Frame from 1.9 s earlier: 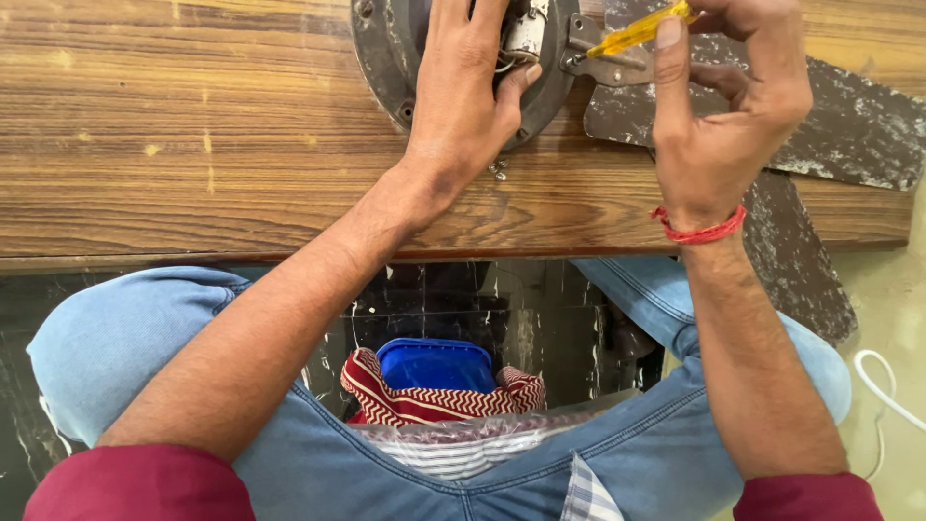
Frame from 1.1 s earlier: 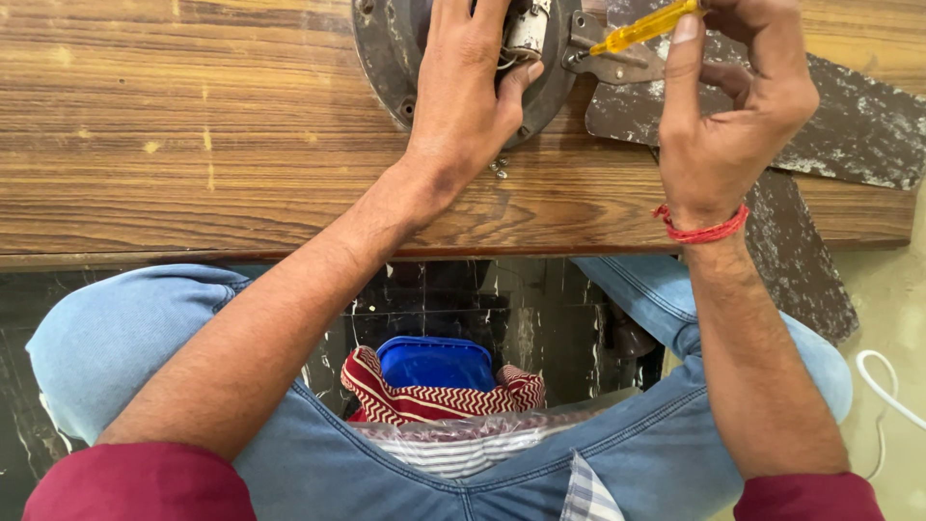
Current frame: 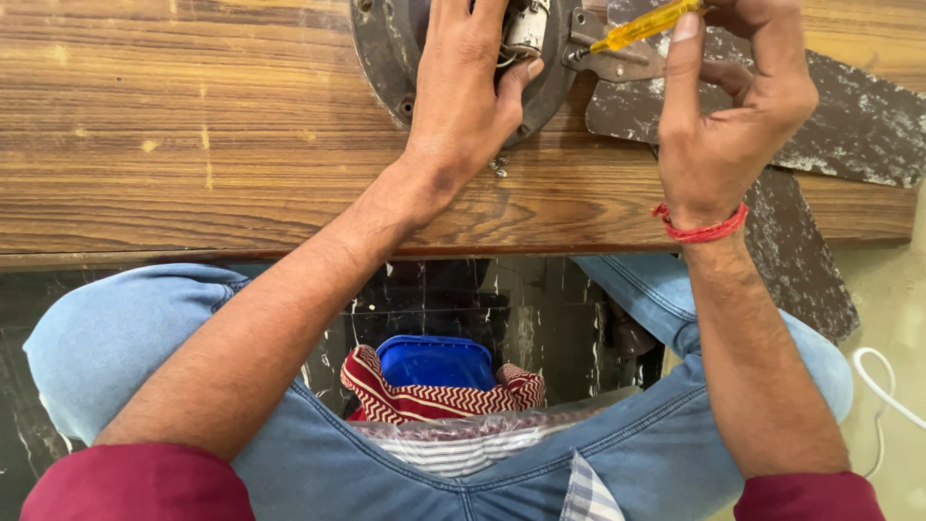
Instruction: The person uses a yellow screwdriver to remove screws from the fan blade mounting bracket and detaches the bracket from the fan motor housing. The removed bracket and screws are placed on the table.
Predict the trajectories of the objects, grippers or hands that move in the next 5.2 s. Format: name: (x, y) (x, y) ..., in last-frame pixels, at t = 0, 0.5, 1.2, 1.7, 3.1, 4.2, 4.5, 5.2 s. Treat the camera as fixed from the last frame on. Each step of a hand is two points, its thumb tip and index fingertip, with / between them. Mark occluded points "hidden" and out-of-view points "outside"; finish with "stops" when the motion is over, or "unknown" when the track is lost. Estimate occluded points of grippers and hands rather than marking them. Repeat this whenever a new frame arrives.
yellow screwdriver: (642, 26) (642, 25) (645, 25) (659, 23) (649, 72) (535, 163) (541, 163) (622, 98)
worn brown fan blade with bracket: (799, 116) (799, 116) (799, 116) (799, 116) (774, 99) (751, 92) (751, 92) (763, 100)
small metal screw: (574, 56) (575, 55) (576, 53) (581, 52) (589, 59) (507, 170) (509, 170) hidden
right hand: (689, 24)/(693, 1) (687, 26)/outside (682, 24)/outside (711, 19)/outside (605, 58)/(607, 46) (512, 181)/(519, 158) (520, 178)/(526, 160) (577, 108)/(593, 72)

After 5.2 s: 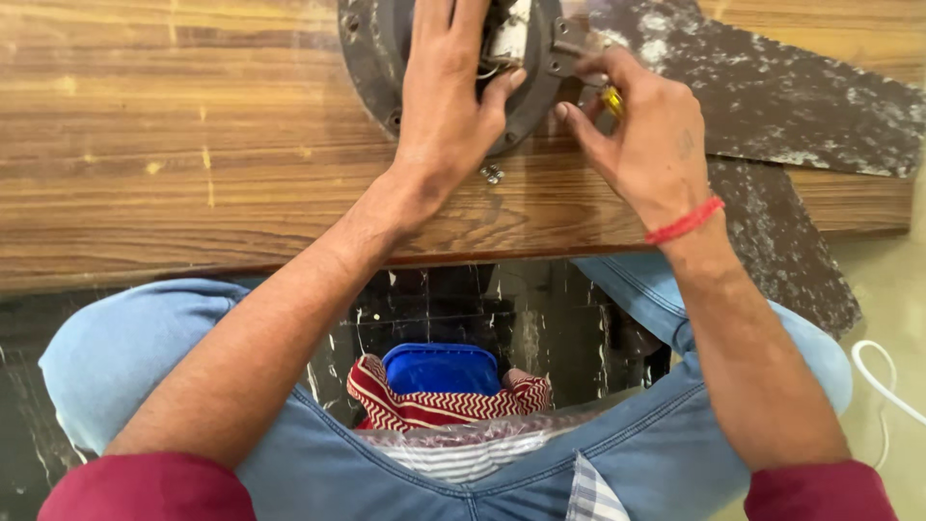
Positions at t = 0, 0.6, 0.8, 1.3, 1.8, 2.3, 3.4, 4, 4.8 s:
yellow screwdriver: (612, 100) (596, 107) (592, 109) (581, 114) (564, 143) (661, 42) outside outside outside
ceiling fan motor with downrod: (451, 46) (461, 57) (465, 60) (493, 40) (503, 34) (489, 31) (490, 24) (487, 15) (491, 16)
worn brown fan blade with bracket: (752, 95) (793, 98) (797, 104) (806, 109) (785, 95) stops
left hand: (512, 68)/outside (507, 87)/outside (499, 77)/outside outside outside outside outside outside (566, 53)/outside
right hand: (568, 111)/(583, 76) (594, 93)/(604, 50) (591, 92)/(604, 56) (588, 143)/(588, 71) (581, 162)/(557, 120) (635, 76)/(633, 18) outside outside outside

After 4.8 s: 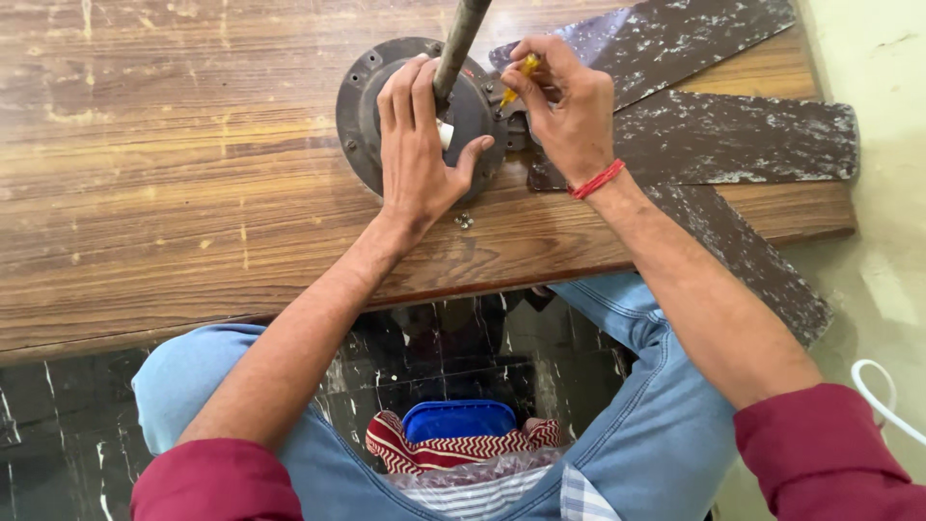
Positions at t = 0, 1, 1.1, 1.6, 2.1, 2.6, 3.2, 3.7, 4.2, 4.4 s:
yellow screwdriver: (519, 81) (518, 80) (519, 80) (527, 70) (515, 59) (514, 58) (515, 66) stops
ceiling fan motor with downrod: (422, 124) (422, 122) (419, 120) (424, 115) (423, 103) (417, 105) stops
left hand: (486, 138)/(431, 61) (500, 180)/(409, 59) (498, 185)/(408, 58) (493, 177)/(414, 66) (495, 169)/(423, 56) (494, 173)/(422, 64) stops
right hand: (505, 73)/(516, 51) (505, 58)/(506, 24) (511, 64)/(508, 26) (528, 53)/(527, 30) (525, 47)/(522, 15) (519, 58)/(527, 27) (515, 68)/(522, 38) (521, 74)/(530, 43) stops

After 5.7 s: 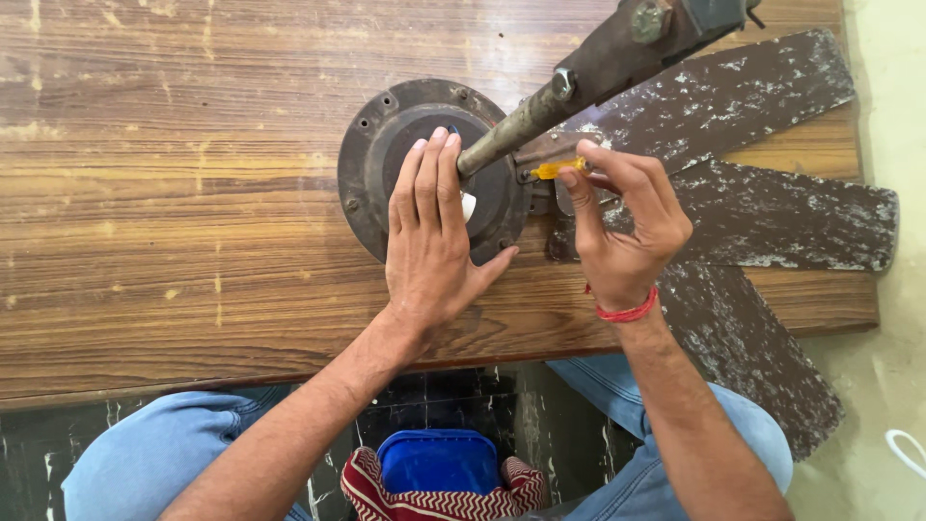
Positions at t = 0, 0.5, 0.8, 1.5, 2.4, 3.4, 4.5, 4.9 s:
right hand: (563, 171)/(586, 145) (555, 178)/(574, 155) (572, 168)/(585, 148) (580, 168)/(586, 150) (558, 170)/(577, 155) (568, 164)/(565, 148) (550, 176)/(568, 143) (573, 162)/(578, 139)

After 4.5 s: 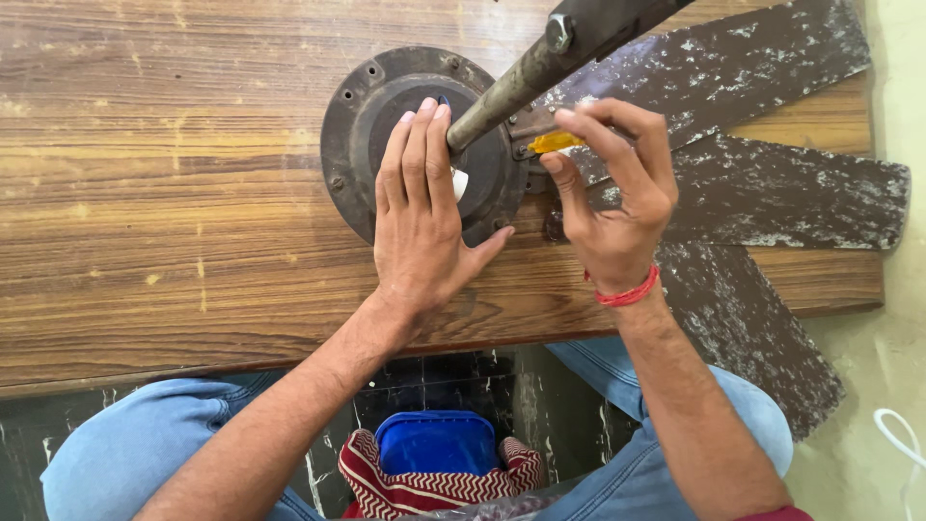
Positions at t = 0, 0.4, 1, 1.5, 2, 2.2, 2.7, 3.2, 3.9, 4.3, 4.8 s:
right hand: (546, 157)/(566, 121) (571, 142)/(577, 116) (552, 152)/(566, 133) (553, 146)/(567, 126) (564, 145)/(572, 121) (550, 150)/(567, 127) (567, 143)/(570, 117) (562, 143)/(573, 120) (568, 140)/(577, 118) (559, 141)/(570, 128) (550, 150)/(567, 123)

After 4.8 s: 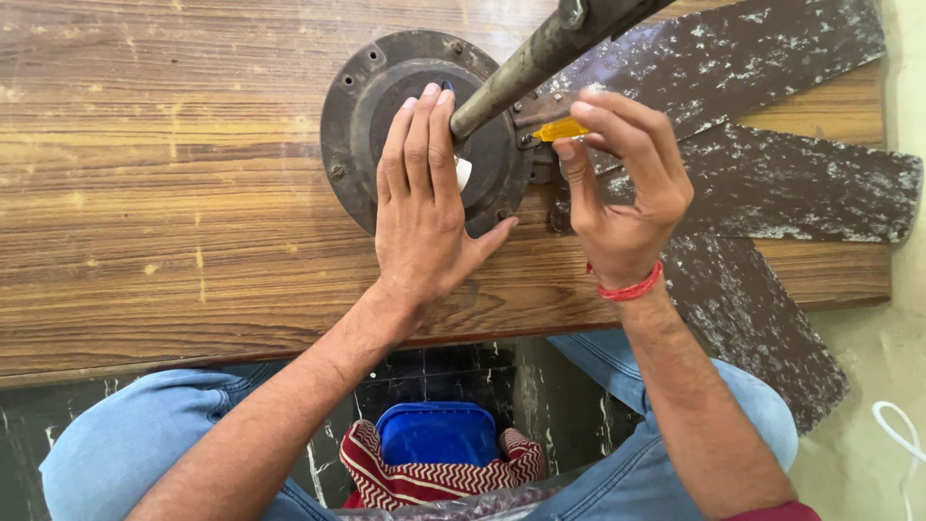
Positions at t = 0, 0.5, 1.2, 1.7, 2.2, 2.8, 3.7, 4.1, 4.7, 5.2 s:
right hand: (559, 138)/(578, 111) (577, 130)/(589, 114) (583, 134)/(589, 111) (591, 127)/(596, 104) (597, 128)/(608, 102) (593, 128)/(594, 106) (605, 129)/(610, 103) (596, 121)/(596, 105) (611, 132)/(607, 108) (612, 129)/(608, 104)

